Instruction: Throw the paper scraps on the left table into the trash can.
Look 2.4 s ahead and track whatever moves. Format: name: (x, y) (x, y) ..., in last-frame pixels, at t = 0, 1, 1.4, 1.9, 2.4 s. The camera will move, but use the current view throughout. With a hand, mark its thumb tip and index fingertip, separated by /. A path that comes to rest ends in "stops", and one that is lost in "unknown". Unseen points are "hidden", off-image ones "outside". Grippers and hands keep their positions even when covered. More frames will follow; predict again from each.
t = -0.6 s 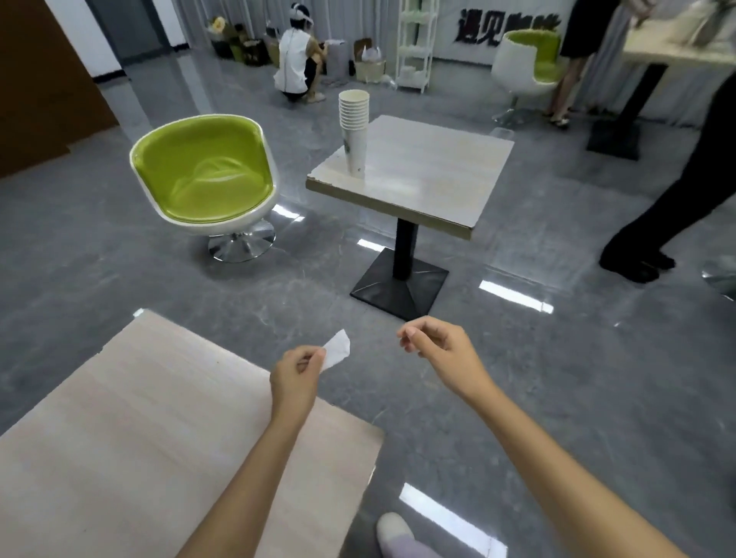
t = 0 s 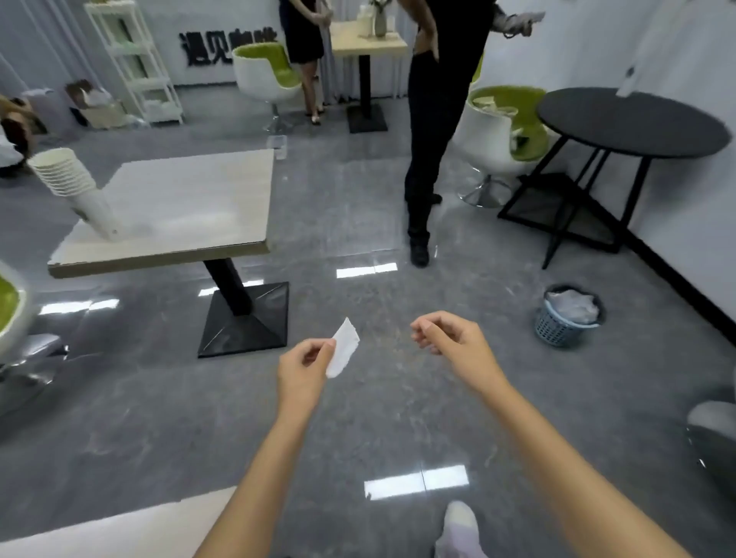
large white paper scrap: (343, 347) (506, 236) (491, 196) (527, 200) (584, 210)
small white paper scrap: hidden hidden hidden (584, 223) (642, 214)
left hand: (329, 345)/(336, 352) (495, 232)/(499, 238) (483, 191)/(485, 197) (521, 196)/(522, 200) (578, 208)/(580, 207)
right hand: (424, 325)/(413, 331) (574, 241)/(563, 240) (542, 201)/(532, 200) (590, 207)/(581, 204) (655, 211)/(648, 204)

